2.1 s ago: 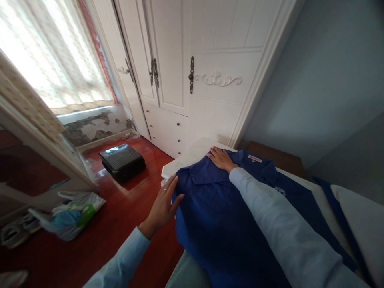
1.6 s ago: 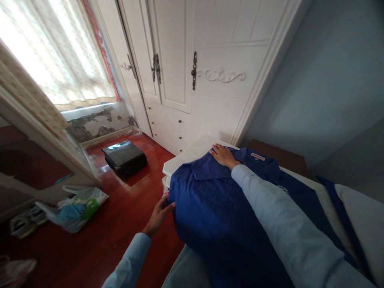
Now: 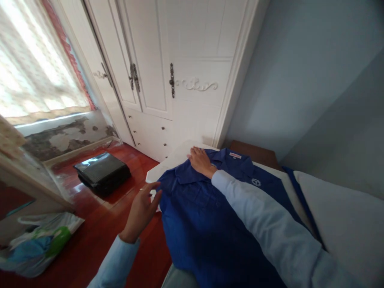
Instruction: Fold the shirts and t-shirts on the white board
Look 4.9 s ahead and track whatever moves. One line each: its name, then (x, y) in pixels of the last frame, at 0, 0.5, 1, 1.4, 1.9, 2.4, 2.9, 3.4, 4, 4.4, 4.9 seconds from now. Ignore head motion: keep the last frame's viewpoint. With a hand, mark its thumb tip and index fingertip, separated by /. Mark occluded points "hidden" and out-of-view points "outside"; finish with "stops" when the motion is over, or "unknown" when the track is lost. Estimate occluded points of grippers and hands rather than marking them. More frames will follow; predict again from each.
blue work shirt with reflective stripe: (221, 213) (221, 213) (221, 213) (221, 213) (221, 213) (221, 213) (221, 213) (221, 213) (221, 204) (220, 208) (221, 210)
left hand: (162, 190)/(161, 185) (213, 167)/(211, 158) (213, 168)/(207, 158) (211, 164)/(206, 156) (210, 160)/(209, 160) (209, 220)/(215, 196) (208, 215)/(214, 195) (210, 212)/(211, 195) (170, 212)/(166, 208) (168, 216)/(167, 213) (159, 234)/(161, 224)
right hand: (189, 156)/(191, 149) (204, 200)/(205, 182) (222, 237)/(220, 204) (238, 236)/(229, 207) (233, 234)/(232, 209) (232, 258)/(233, 228) outside/(290, 260) outside/(252, 283) outside outside outside

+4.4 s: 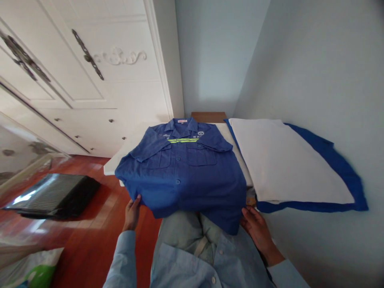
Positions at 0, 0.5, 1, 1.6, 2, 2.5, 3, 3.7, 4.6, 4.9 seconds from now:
blue work shirt with reflective stripe: (182, 168) (183, 169) (183, 172) (181, 176) (179, 177) (184, 175) (185, 169) stops
left hand: (142, 195)/(142, 195) (137, 211)/(140, 205) (132, 238)/(137, 224) (115, 236)/(125, 207) (121, 232)/(120, 211) (138, 241)/(142, 220) (179, 238)/(177, 230) (177, 217)/(178, 218) unknown
right hand: (242, 209)/(240, 208) (234, 212)/(228, 204) (233, 213)/(233, 206) (238, 212)/(244, 196) (243, 214)/(238, 201) (237, 212)/(239, 202) (227, 219)/(225, 207) (190, 223)/(186, 214) (196, 205)/(194, 205) (196, 208)/(194, 206)

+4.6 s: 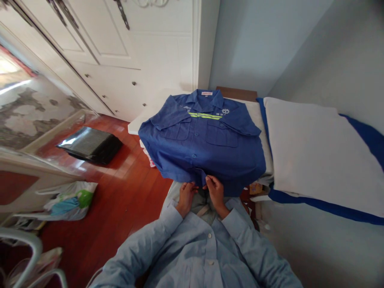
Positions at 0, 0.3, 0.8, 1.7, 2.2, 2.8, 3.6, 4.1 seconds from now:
right hand: (205, 178)/(202, 177) (206, 180)/(203, 178) (206, 179)/(204, 176) (199, 185)/(195, 179) (198, 185)/(194, 179) (197, 184)/(195, 180) (198, 184)/(199, 183) (197, 181)/(196, 178)

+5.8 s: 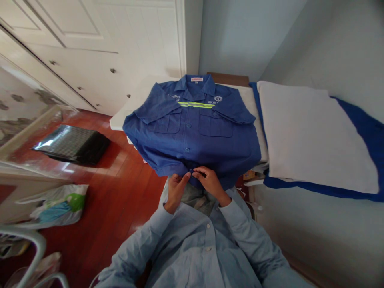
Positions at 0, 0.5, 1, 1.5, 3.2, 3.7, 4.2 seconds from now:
right hand: (192, 173)/(191, 172) (192, 181)/(191, 178) (192, 177)/(191, 180) (192, 178)/(189, 177) (195, 180)/(196, 180) (192, 176)/(192, 175) (194, 172)/(194, 172)

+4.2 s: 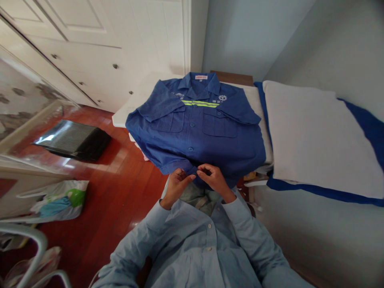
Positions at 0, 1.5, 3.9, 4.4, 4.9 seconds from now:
blue work shirt with reflective stripe: (196, 131) (196, 139) (191, 64) (198, 105) (198, 105)
left hand: (196, 175)/(184, 178) (170, 176)/(175, 185) (53, 8)/(80, 40) (152, 80)/(148, 87) (149, 83)/(144, 89)
right hand: (197, 172)/(196, 172) (235, 181)/(239, 178) outside (241, 83)/(242, 83) (246, 86)/(248, 85)

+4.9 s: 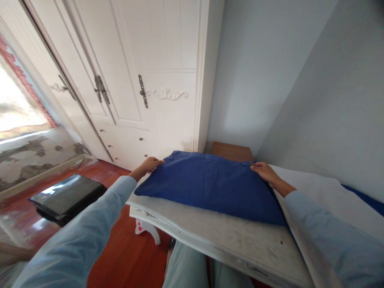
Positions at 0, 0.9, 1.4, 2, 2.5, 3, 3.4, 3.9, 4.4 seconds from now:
blue work shirt with reflective stripe: (207, 184) (205, 186) (205, 186) (205, 186) (205, 186) (205, 186) (203, 188) (203, 193) (205, 212)
left hand: (166, 161)/(160, 165) (192, 166)/(189, 157) (183, 162)/(178, 157) (176, 160)/(175, 159) (187, 191)/(187, 180) (180, 191)/(178, 178) (159, 195)/(159, 182) (147, 193)/(149, 186) (129, 203)/(127, 206)
right hand: (250, 167)/(251, 166) (211, 184)/(210, 170) (217, 169)/(218, 162) (223, 170)/(223, 163) (217, 174)/(218, 165) (218, 203)/(214, 187) (230, 208)/(225, 191) (225, 225)/(223, 204) outside

